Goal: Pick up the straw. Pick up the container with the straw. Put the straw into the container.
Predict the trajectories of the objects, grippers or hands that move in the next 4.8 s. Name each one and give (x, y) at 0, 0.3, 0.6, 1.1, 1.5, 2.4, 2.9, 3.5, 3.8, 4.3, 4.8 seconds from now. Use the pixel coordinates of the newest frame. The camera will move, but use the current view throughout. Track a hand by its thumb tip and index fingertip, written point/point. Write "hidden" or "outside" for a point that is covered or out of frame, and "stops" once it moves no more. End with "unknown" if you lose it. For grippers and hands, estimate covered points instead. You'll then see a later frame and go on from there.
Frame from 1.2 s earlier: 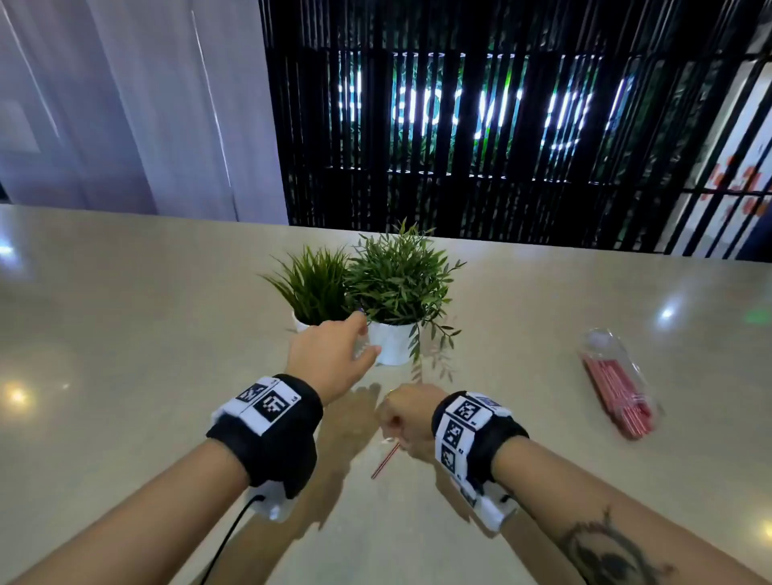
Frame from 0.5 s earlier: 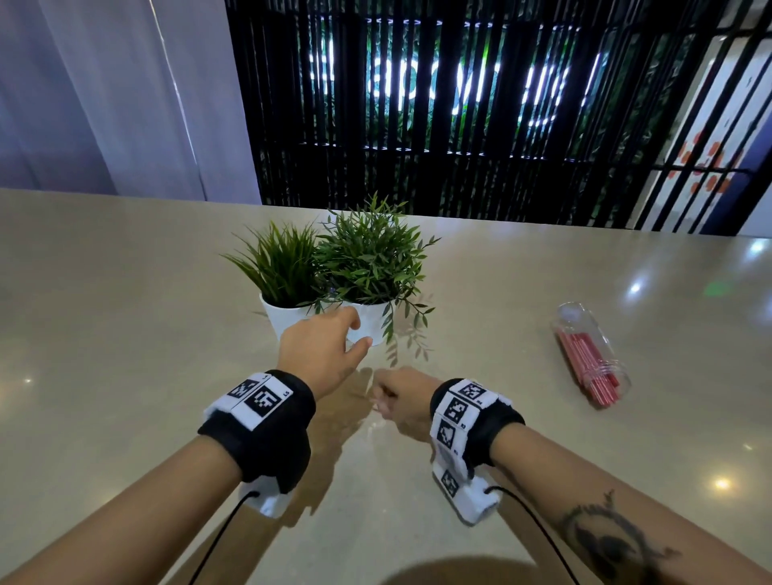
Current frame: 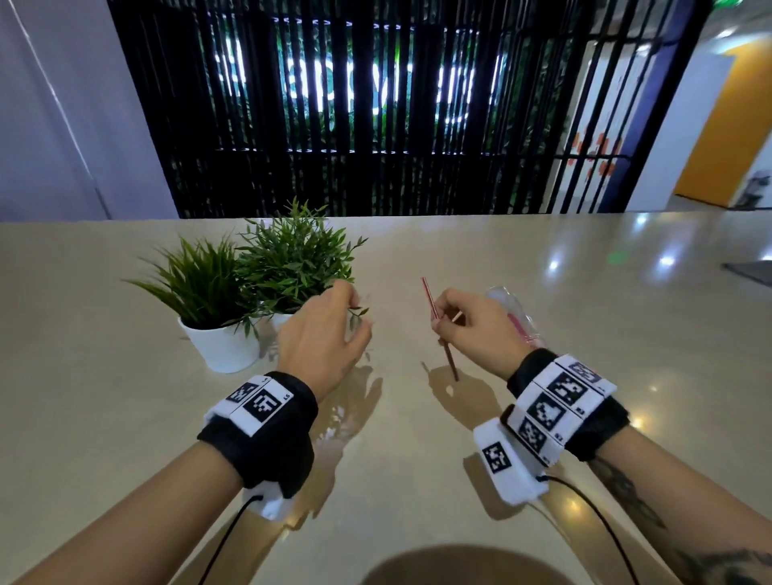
red and white striped straw: (440, 328) (503, 323) (569, 321) (569, 329) (584, 322) (591, 326) (585, 300) (568, 219) (539, 145) (450, 168) (404, 227)
clear container of red straws: (515, 320) (515, 320) (515, 320) (515, 320) (526, 335) (534, 352) (503, 314) (471, 302) (455, 293) (417, 291) (388, 287)
left hand: (371, 311)/(355, 300) (418, 324)/(411, 275) (460, 309)/(468, 244) (499, 334)/(512, 297) (511, 349)/(527, 294) (525, 376)/(510, 340) (515, 332)/(491, 300) (498, 318)/(468, 285) (497, 318)/(455, 276) (468, 304)/(416, 270) (433, 298)/(385, 267)
right hand: (435, 320)/(435, 323) (497, 313)/(489, 315) (562, 312)/(571, 316) (559, 316)/(569, 324) (577, 315)/(584, 318) (585, 320)/(588, 321) (579, 291)/(587, 296) (561, 210)/(565, 211) (543, 130)/(606, 43) (448, 156)/(467, 80) (404, 153)/(407, 112)

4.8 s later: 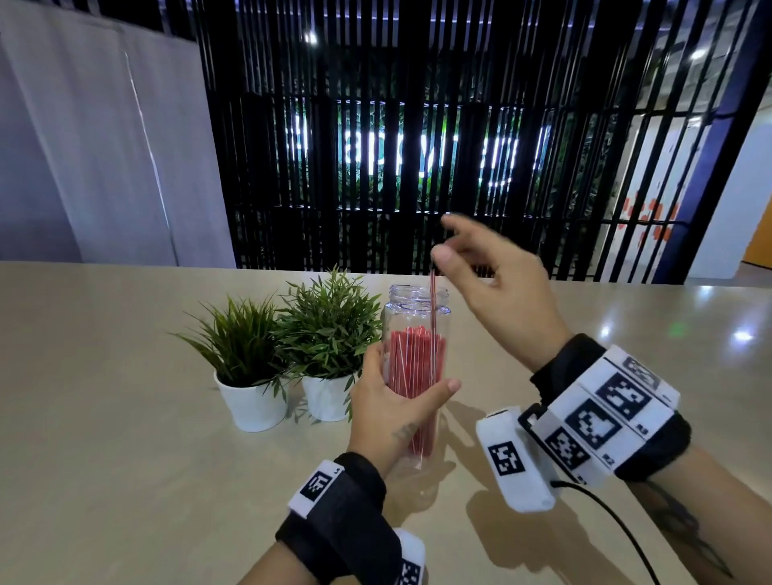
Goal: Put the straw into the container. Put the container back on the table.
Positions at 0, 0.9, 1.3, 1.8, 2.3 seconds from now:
clear container of red straws: (414, 374) (429, 394) (439, 380) (430, 378) (425, 380)
left hand: (462, 386)/(414, 347) (469, 403)/(429, 353) (459, 397)/(422, 338) (394, 400)/(410, 354) (394, 410)/(404, 363)
right hand: (436, 245)/(442, 205) (455, 386)/(435, 368) (456, 370)/(451, 360) (448, 371)/(443, 353) (443, 377)/(438, 358)

